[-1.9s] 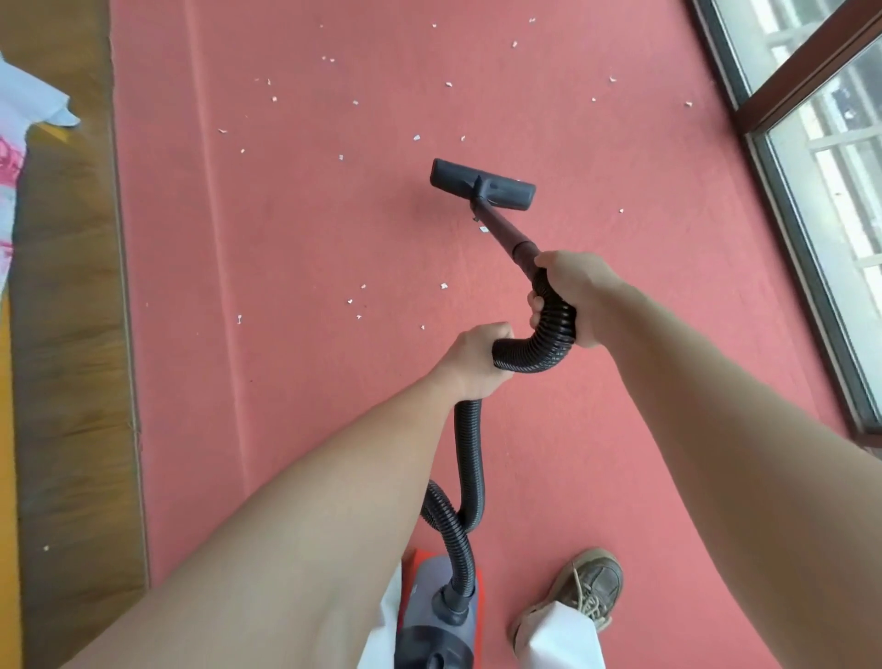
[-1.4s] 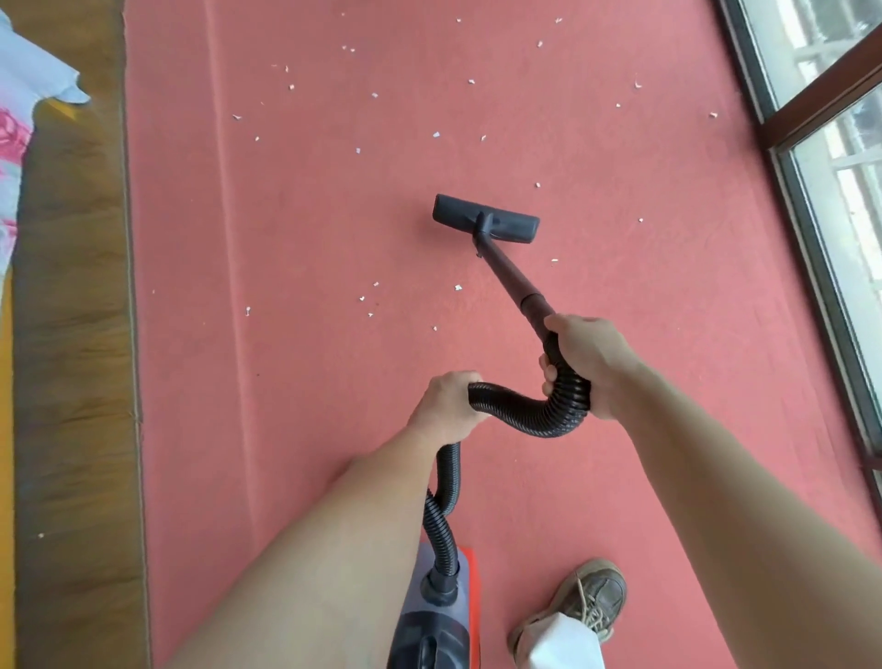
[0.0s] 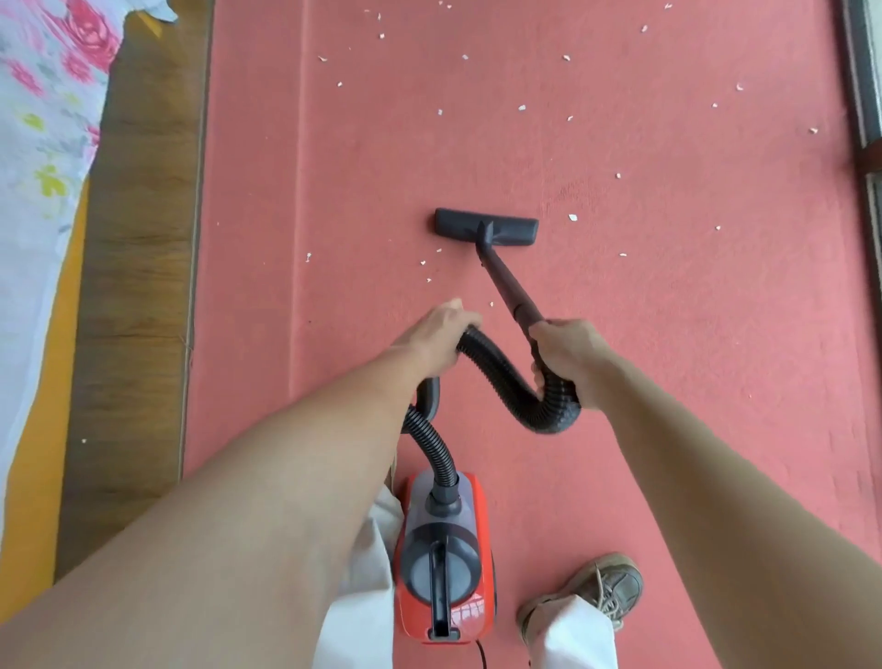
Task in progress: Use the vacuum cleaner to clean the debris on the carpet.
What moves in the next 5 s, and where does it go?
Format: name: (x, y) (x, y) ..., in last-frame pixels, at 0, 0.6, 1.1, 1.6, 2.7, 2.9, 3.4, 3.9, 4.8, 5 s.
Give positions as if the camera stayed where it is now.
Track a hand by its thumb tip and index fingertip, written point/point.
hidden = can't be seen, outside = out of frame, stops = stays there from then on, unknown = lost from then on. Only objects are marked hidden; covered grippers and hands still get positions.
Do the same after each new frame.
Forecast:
red and black vacuum cleaner with hose and wand: (525, 312) (476, 365) (511, 409) (563, 383) (656, 280) (623, 356) (645, 319) (768, 290) (662, 268) (652, 376)
left hand: (448, 341)/(468, 346) (425, 379)/(449, 384) (461, 410)/(478, 406) (483, 367)/(504, 360) (541, 297)/(567, 295) (551, 331)/(575, 333) (619, 346)/(622, 372) (762, 319)/(756, 385) (629, 282)/(630, 310) (647, 328)/(639, 353)
right hand: (540, 337)/(526, 351) (489, 387)/(477, 395) (528, 440)/(511, 448) (580, 415)/(559, 417) (670, 306)/(649, 316) (635, 386)/(613, 385) (642, 343)/(622, 342) (753, 322)/(736, 324) (662, 296)/(651, 302) (655, 410)/(637, 407)

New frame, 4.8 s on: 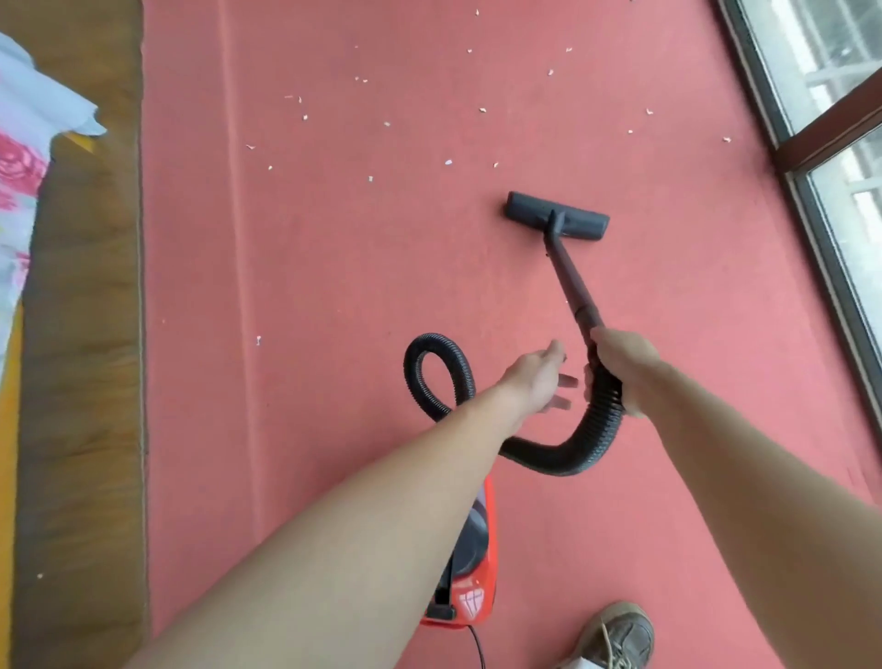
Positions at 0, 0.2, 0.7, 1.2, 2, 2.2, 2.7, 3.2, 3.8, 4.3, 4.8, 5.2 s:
red and black vacuum cleaner with hose and wand: (587, 317) (597, 432) (588, 392) (393, 395) (292, 404) (257, 400) (274, 470) (266, 413) (194, 408) (198, 427) (189, 501) (205, 409)
left hand: (556, 339)/(567, 362) (584, 382)/(585, 404) (600, 408)/(599, 420) (434, 405)/(439, 411) (333, 398)/(347, 409) (293, 394)/(303, 403) (312, 473)/(312, 478) (302, 419)/(300, 424) (236, 418)/(231, 420) (239, 447)/(220, 439) (240, 524)/(201, 510) (239, 419)/(238, 420)
right hand: (594, 345)/(584, 353) (604, 471)/(585, 472) (590, 435)/(577, 454) (438, 451)/(429, 462) (307, 454)/(285, 459) (270, 438)/(264, 448) (287, 528)/(273, 530) (270, 471)/(258, 470) (209, 458)/(199, 472) (212, 484)/(204, 511) (217, 563)/(191, 610) (208, 467)/(192, 460)

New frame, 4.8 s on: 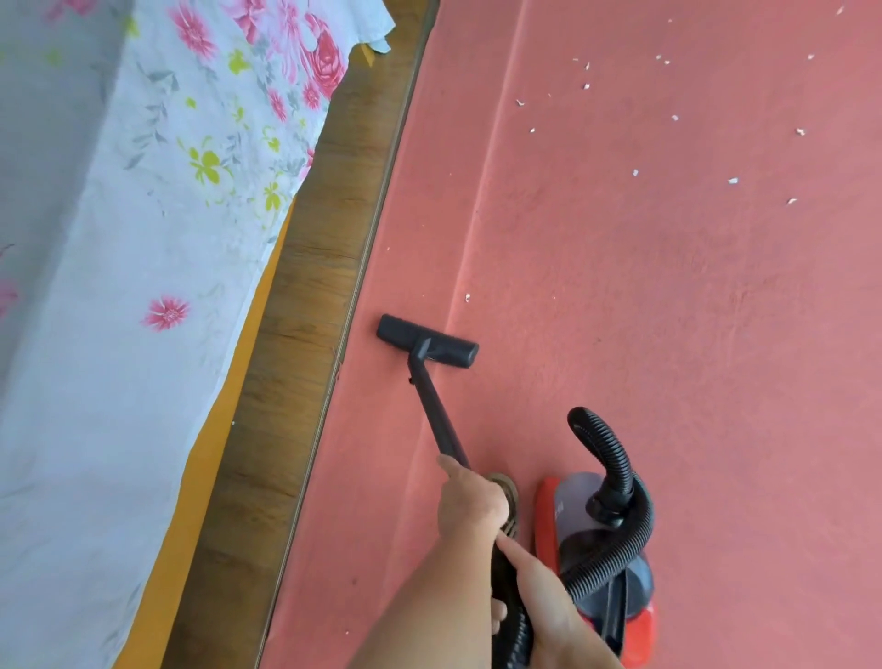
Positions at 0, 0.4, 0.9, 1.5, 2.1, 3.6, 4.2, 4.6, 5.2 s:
red and black vacuum cleaner with hose and wand: (452, 450) (478, 367) (519, 413) (576, 417) (570, 360) (672, 475) (662, 431) (717, 380) (730, 291)
left hand: (476, 486)/(434, 453) (493, 386)/(480, 382) (543, 430)/(530, 430) (603, 426)/(604, 437) (595, 362)/(597, 376) (615, 472)/(611, 481) (617, 423)/(603, 422) (661, 352)/(648, 354) (680, 255)/(662, 263)
right hand: (492, 529)/(486, 571) (491, 432)/(474, 417) (527, 484)/(517, 470) (616, 490)/(604, 448) (628, 408)/(612, 398) (685, 517)/(670, 514) (685, 466)/(669, 462) (734, 406)/(714, 391) (764, 304)/(740, 299)

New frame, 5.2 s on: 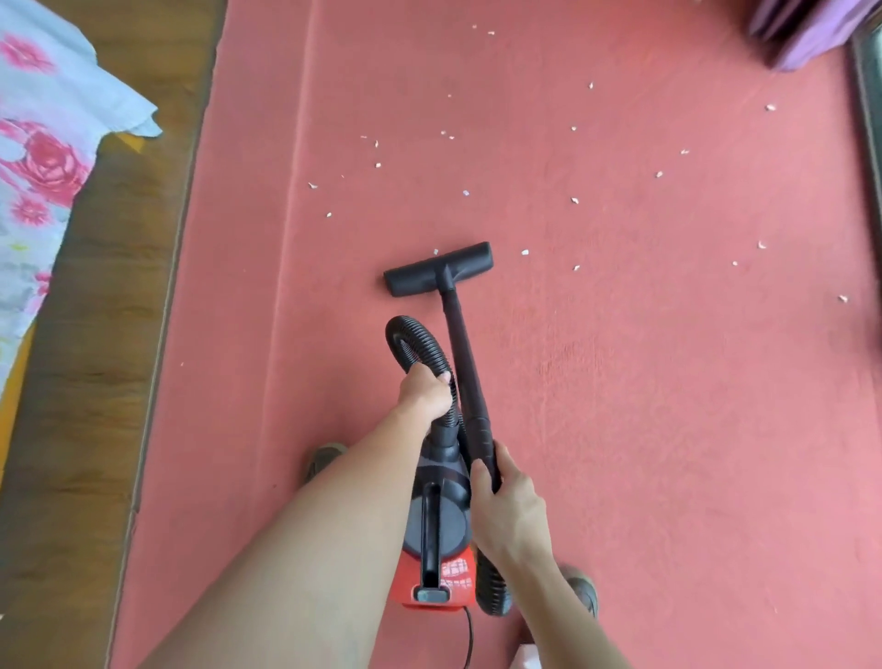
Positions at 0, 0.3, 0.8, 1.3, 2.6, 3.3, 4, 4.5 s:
red and black vacuum cleaner with hose and wand: (477, 425) (444, 333) (574, 357) (480, 322) (533, 298) (309, 273) (449, 214) (309, 192)
left hand: (443, 373)/(434, 379) (435, 331)/(452, 356) (577, 382)/(577, 373) (483, 342)/(476, 341) (538, 317)/(525, 312) (336, 294)/(332, 292) (467, 236)/(452, 235) (331, 212)/(321, 217)
right hand: (479, 466)/(465, 454) (432, 357)/(435, 358) (564, 408)/(567, 401) (484, 368)/(481, 362) (536, 353)/(529, 340) (347, 309)/(331, 314) (464, 264)/(438, 260) (335, 214)/(314, 224)

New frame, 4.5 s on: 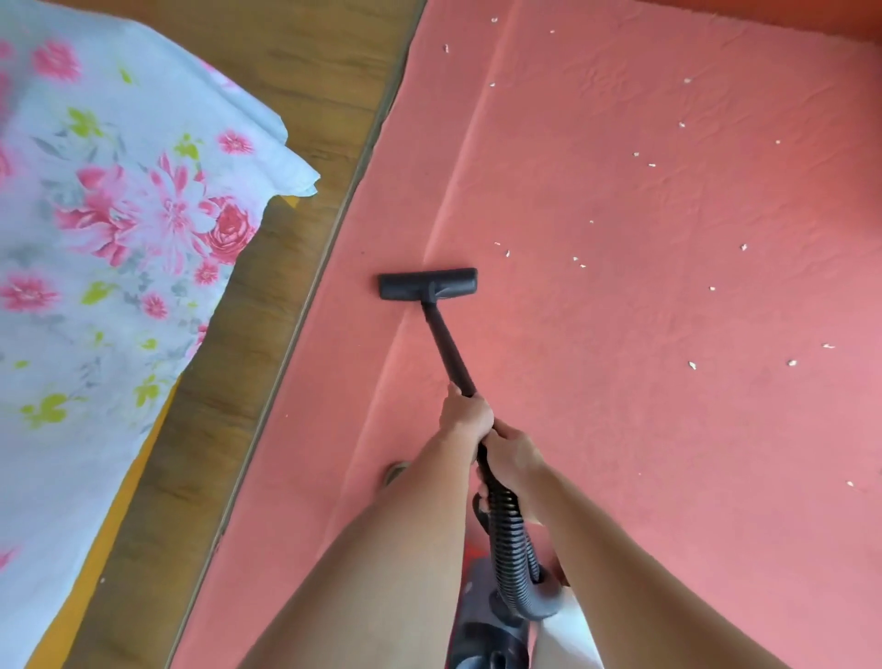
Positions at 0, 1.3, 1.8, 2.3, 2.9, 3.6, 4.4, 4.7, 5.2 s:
red and black vacuum cleaner with hose and wand: (462, 379) (639, 388) (671, 452) (758, 503) outside outside (791, 414) (848, 508) (676, 323)
left hand: (474, 396)/(459, 382) (636, 410)/(623, 399) (672, 475)/(659, 453) (750, 525)/(724, 487) outside outside (779, 435)/(749, 404) (820, 527)/(796, 490) (675, 341)/(652, 321)
right hand: (487, 432)/(466, 432) (625, 441)/(624, 420) unknown

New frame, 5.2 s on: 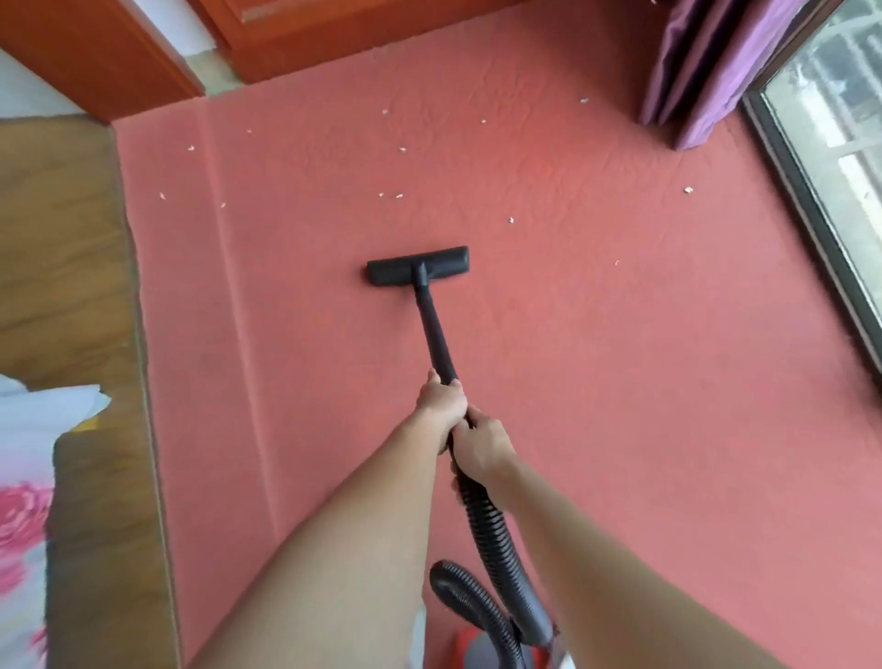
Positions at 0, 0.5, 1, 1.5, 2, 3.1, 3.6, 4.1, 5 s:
red and black vacuum cleaner with hose and wand: (444, 368) (310, 353) (459, 251) (480, 294) (489, 265) (737, 208) (711, 198) (611, 115) (635, 34)
left hand: (454, 383)/(437, 368) (325, 371)/(323, 364) (466, 266)/(458, 260) (485, 316)/(471, 302) (492, 284)/(479, 272) (729, 230)/(701, 219) (706, 215)/(730, 250) (633, 266)/(611, 264) (606, 167)/(586, 165)
right hand: (464, 426)/(448, 420) (322, 403)/(311, 395) (465, 294)/(463, 284) (479, 342)/(470, 326) (491, 312)/(485, 302) (744, 245)/(721, 236) (703, 221)/(685, 228) (603, 147)/(593, 152) (640, 59)/(631, 70)

